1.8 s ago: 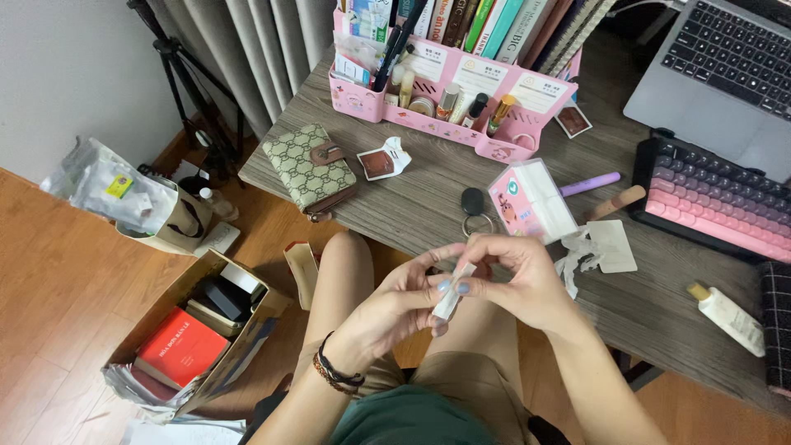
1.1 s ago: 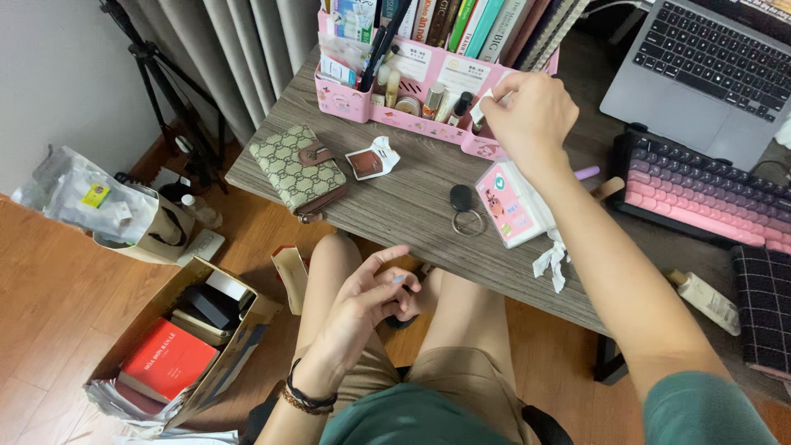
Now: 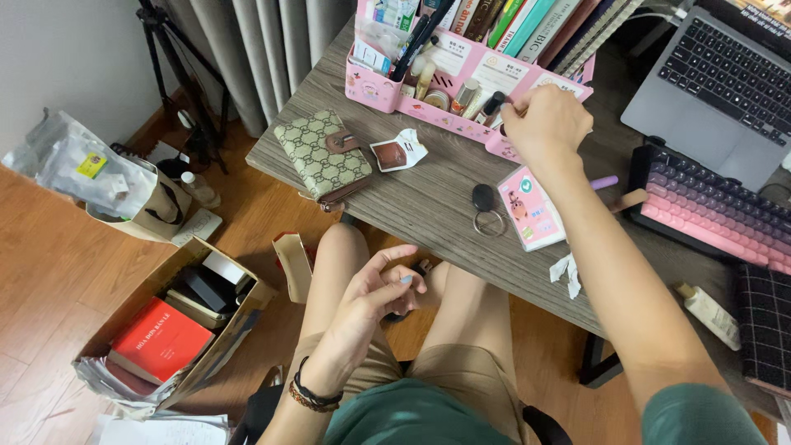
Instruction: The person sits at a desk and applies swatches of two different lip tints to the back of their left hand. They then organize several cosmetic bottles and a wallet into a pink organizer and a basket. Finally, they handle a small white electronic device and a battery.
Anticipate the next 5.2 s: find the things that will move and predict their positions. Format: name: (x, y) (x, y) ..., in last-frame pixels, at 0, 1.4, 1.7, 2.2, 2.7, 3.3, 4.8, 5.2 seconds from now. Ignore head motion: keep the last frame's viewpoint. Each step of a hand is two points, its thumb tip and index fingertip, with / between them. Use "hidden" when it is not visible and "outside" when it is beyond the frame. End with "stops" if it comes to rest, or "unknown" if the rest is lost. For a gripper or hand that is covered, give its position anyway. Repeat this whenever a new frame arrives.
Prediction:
beige lip tint tube: (628, 200) (628, 200) (628, 200) (618, 214) (610, 291) (496, 305) stops
left hand: (406, 280)/(414, 252) (451, 310)/(448, 255) (444, 319)/(450, 263) (446, 310)/(446, 256) (471, 316)/(471, 260) (482, 314)/(462, 318) (465, 298)/(460, 360) (468, 305)/(461, 352)
right hand: (509, 109)/(515, 116) (574, 295)/(618, 271) (633, 264)/(659, 255) (599, 224)/(623, 213) (654, 281)/(662, 285) (530, 299)/(527, 292) (541, 317)/(559, 324) (536, 298)/(546, 285)

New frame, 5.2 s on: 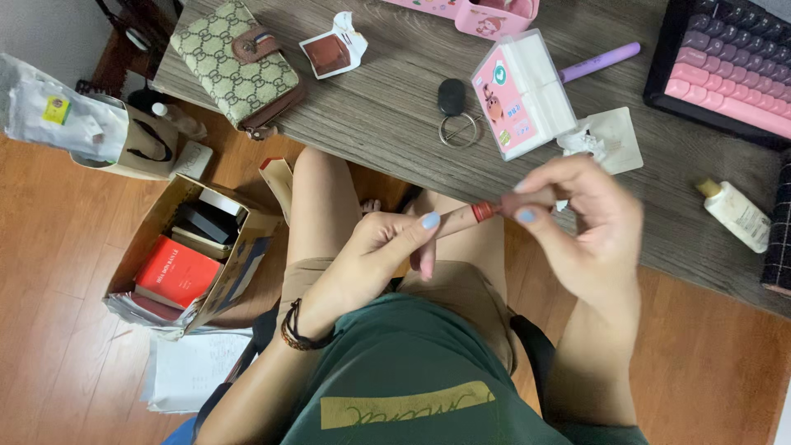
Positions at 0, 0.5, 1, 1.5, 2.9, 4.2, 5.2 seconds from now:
beige lip tint tube: (457, 220) (454, 227) hidden hidden (464, 93) (464, 92) (481, 106)
beige lip tint applicator cap: (525, 201) (612, 189) (630, 198) (620, 193) (468, 236) (467, 229) (604, 170)
left hand: (430, 220)/(430, 270) (423, 234)/(425, 273) (555, 389)/(540, 387) (560, 387)/(541, 395) (438, 107)/(437, 161) (435, 111)/(437, 170) (441, 132)/(445, 180)
right hand: (516, 202)/(528, 185) (634, 184)/(637, 179) (684, 205)/(654, 206) (670, 200)/(644, 199) (485, 232)/(504, 232) (471, 239)/(495, 230) (646, 174)/(638, 175)

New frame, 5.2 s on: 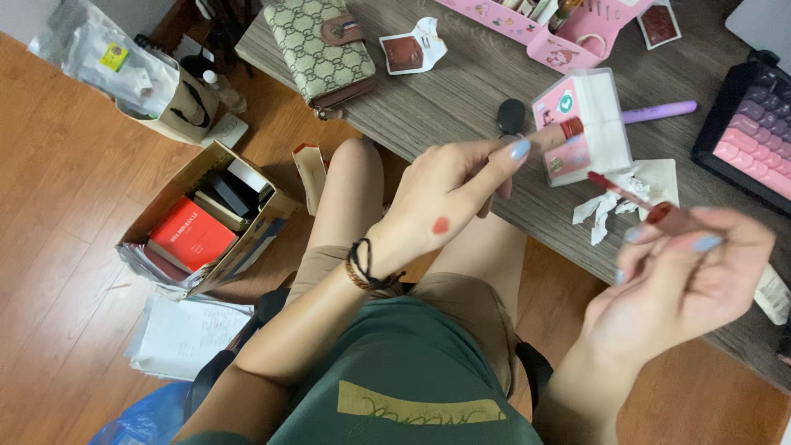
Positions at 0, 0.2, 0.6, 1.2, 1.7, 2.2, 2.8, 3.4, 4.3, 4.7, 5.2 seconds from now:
beige lip tint tube: (555, 135) (539, 188) (522, 204) (532, 216) (546, 205) (544, 151) (602, 7) stops
beige lip tint applicator cap: (664, 215) (697, 213) (653, 219) hidden hidden hidden hidden hidden hidden hidden hidden
purple lip tint tube: (658, 111) (658, 111) (658, 111) (658, 111) (658, 111) (658, 111) (658, 111) (674, 104) (697, 93) (629, 221) (496, 203)
left hand: (517, 152)/(502, 198) (509, 193)/(496, 219) (498, 211)/(480, 229) (515, 221)/(495, 219) (528, 221)/(499, 199) (514, 172)/(507, 164) (471, 183)/(473, 125) (450, 225)/(459, 172) (446, 216)/(456, 172) (523, 234)/(531, 156) (468, 188)/(482, 160)
right hand: (708, 225)/(696, 226) (750, 219)/(725, 217) (678, 212)/(679, 209) (596, 218)/(560, 207) (604, 178)/(583, 195) (620, 147)/(615, 128) outside outside (718, 106)/(729, 91) (685, 215)/(691, 206) (544, 213)/(538, 205)

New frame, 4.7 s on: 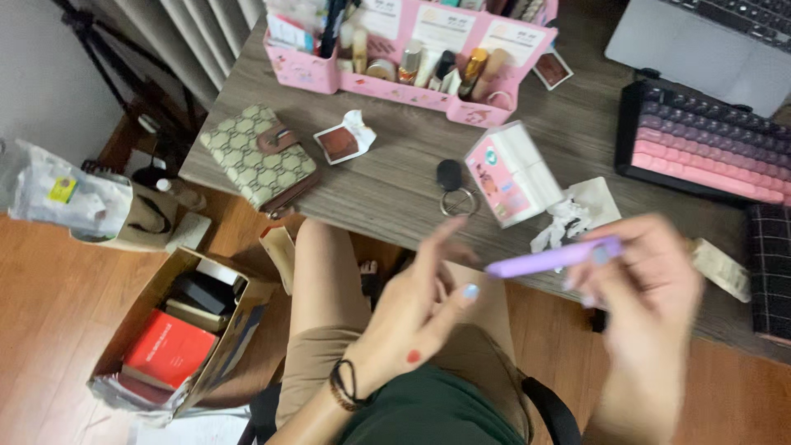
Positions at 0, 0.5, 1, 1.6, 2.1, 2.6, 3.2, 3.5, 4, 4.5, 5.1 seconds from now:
purple lip tint tube: (551, 258) (424, 270) (406, 264) (399, 274) (395, 250) (374, 251) (380, 248) stops
purple lip tint applicator cap: hidden hidden (453, 245) (501, 243) (530, 252) (483, 299) (482, 302) (476, 307) (468, 309) (467, 305) (536, 254)
left hand: (465, 290)/(453, 221) (409, 259)/(417, 231) (393, 255)/(396, 222) (391, 257)/(408, 233) (390, 234)/(398, 204) (395, 218)/(396, 190) (398, 222)/(401, 196) (402, 222)/(406, 197) (401, 222)/(406, 198) stops
right hand: (592, 245)/(593, 237) (478, 268)/(470, 263) (460, 268)/(460, 228) (499, 248)/(508, 242) (547, 249)/(541, 253) (485, 301)/(500, 287) (487, 301)/(503, 292) (478, 311)/(501, 303) (471, 313)/(491, 303) (471, 310)/(488, 304) (550, 257)/(544, 254)

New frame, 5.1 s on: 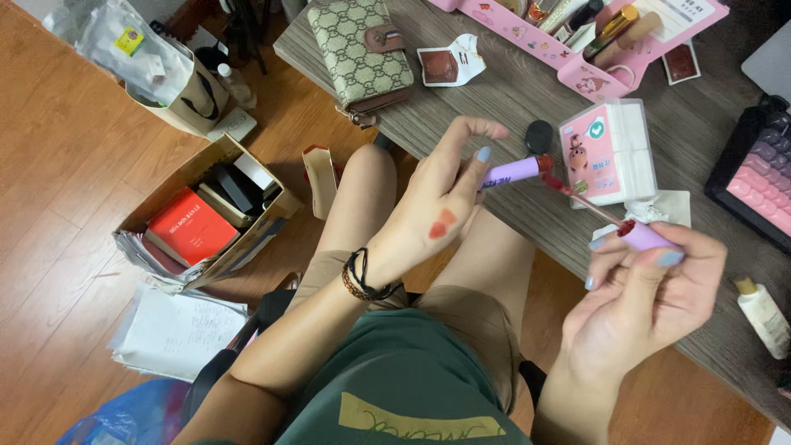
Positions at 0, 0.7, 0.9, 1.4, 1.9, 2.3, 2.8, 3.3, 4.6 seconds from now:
purple lip tint tube: (513, 172) (619, 232) (616, 231) (575, 229) (536, 226) (557, 221) (602, 225) (687, 214) (676, 44)
purple lip tint applicator cap: (643, 237) (708, 266) (731, 275) outside (662, 241) hidden hidden hidden hidden
left hand: (484, 158)/(499, 136) (533, 202)/(567, 172) (530, 202)/(560, 175) (503, 198)/(533, 169) (482, 199)/(505, 173) (509, 227)/(534, 155) (523, 203)/(534, 153) (575, 233)/(609, 229) (465, 200)/(471, 159)
right hand: (666, 244)/(649, 240) outside outside (787, 364)/(767, 347) (672, 235)/(667, 235) (576, 207)/(549, 242) (602, 204)/(584, 255) (661, 172)/(616, 217) (645, 24)/(681, 37)

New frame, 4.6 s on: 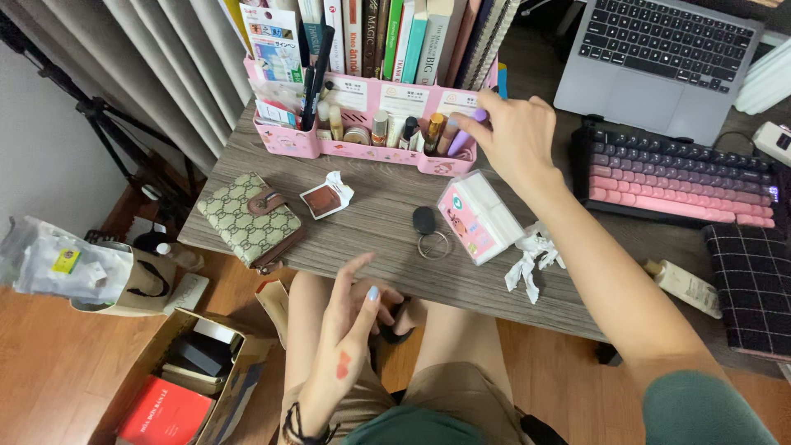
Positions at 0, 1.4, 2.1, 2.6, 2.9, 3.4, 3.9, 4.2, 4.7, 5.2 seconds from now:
metal ring: (434, 245) (434, 245) (434, 245) (434, 245) (429, 244) (422, 253) (445, 137) (438, 144) hidden hidden
left hand: (376, 293)/(372, 257) (382, 309)/(386, 286) (381, 311)/(385, 289) (394, 318)/(384, 281) (395, 318)/(390, 285) (387, 319)/(383, 289) (382, 322)/(377, 292) (381, 319)/(377, 289) (378, 324)/(372, 284) (418, 341)/(417, 296)
right hand: (454, 120)/(483, 118) (465, 123)/(472, 107) (470, 127)/(468, 103) (460, 225)/(461, 227) (432, 270)/(430, 260) (445, 244)/(449, 246) (462, 123)/(464, 125) (450, 134)/(452, 136) (557, 125)/(564, 111) (595, 306)/(610, 290)

